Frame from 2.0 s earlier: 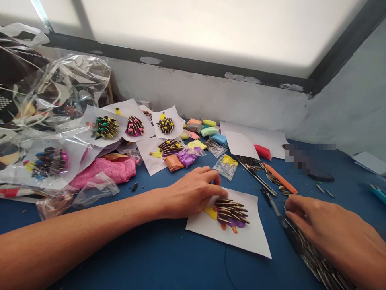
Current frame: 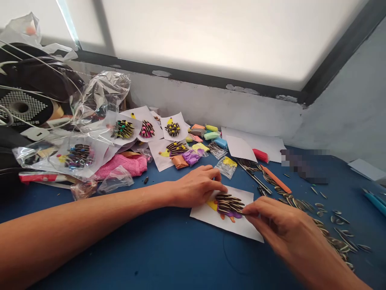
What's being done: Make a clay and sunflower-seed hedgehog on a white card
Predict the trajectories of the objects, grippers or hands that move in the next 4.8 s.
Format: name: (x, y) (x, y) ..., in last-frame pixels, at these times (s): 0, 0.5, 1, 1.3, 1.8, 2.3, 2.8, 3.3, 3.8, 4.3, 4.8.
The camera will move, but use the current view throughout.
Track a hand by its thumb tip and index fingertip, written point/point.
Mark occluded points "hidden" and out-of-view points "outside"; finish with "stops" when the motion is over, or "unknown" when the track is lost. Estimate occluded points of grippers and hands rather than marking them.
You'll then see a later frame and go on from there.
striped sunflower seed: (240, 212) (235, 213) (233, 211) (232, 212) (232, 213) hidden hidden hidden hidden hidden hidden
right hand: (248, 211)/(242, 219) (241, 211)/(237, 218) (239, 213)/(233, 219) (238, 212)/(235, 222) (237, 210)/(236, 223) (258, 199)/(255, 206) (242, 210)/(243, 222) (239, 210)/(241, 222) (238, 211)/(240, 221) (238, 209)/(239, 219) (236, 207)/(238, 218)

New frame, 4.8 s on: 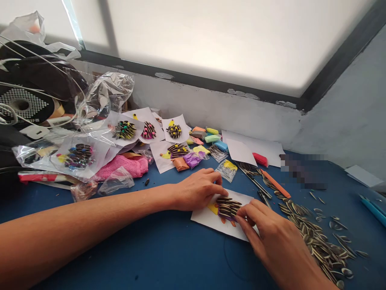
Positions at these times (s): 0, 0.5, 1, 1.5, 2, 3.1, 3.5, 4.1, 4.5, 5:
right hand: (237, 212)/(238, 222) (275, 195)/(271, 201) (267, 201)/(266, 203) (287, 224)/(287, 230) (285, 214)/(290, 224) (250, 218)/(248, 227) (249, 217)/(247, 227) (247, 216)/(248, 232) (249, 215)/(252, 226) (270, 199)/(268, 210)

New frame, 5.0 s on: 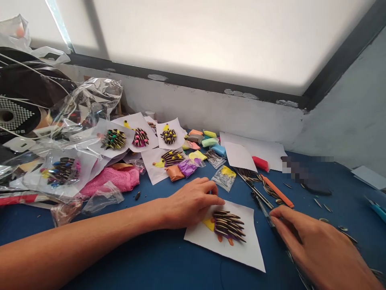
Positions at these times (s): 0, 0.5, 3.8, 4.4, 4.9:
left hand: (211, 202)/(224, 207) (210, 196)/(218, 203) stops
right hand: (271, 214)/(268, 224) (280, 206)/(274, 216) unknown

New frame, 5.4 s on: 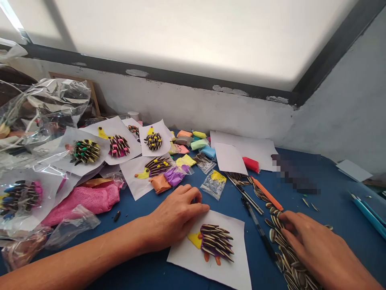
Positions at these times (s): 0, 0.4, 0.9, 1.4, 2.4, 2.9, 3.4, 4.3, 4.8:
black pen: (261, 230) (261, 230) (261, 230) (254, 229) (254, 225) stops
striped sunflower seed: hidden hidden hidden hidden hidden hidden (256, 227) (232, 241) (230, 241)
right hand: (284, 225)/(279, 227) (285, 219)/(278, 216) (278, 219)/(281, 232) (260, 228)/(261, 239) (237, 188)/(238, 177) (252, 194)/(252, 200) (254, 230)/(244, 223) (238, 241)/(233, 249) (236, 243)/(235, 256)

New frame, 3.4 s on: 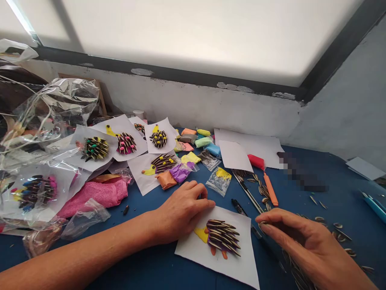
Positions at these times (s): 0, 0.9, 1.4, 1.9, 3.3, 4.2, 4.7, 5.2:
striped sunflower seed: (263, 223) (239, 237) (237, 237) (237, 236) hidden hidden hidden hidden
right hand: (262, 226)/(250, 220) (245, 236)/(240, 244) (243, 239)/(242, 251) (247, 239)/(241, 245) (275, 197)/(261, 186) (266, 199)/(261, 201) (265, 196)/(263, 202) (266, 196)/(268, 205)

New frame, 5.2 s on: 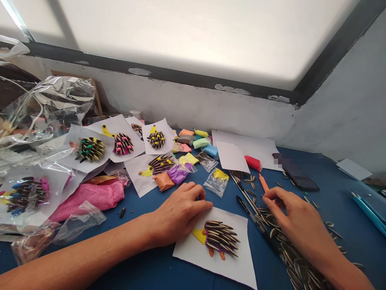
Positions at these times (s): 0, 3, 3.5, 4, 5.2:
left hand: (203, 206)/(212, 212) (202, 206)/(211, 210) (202, 206)/(211, 211) (200, 208)/(210, 211) (202, 269)/(205, 213)

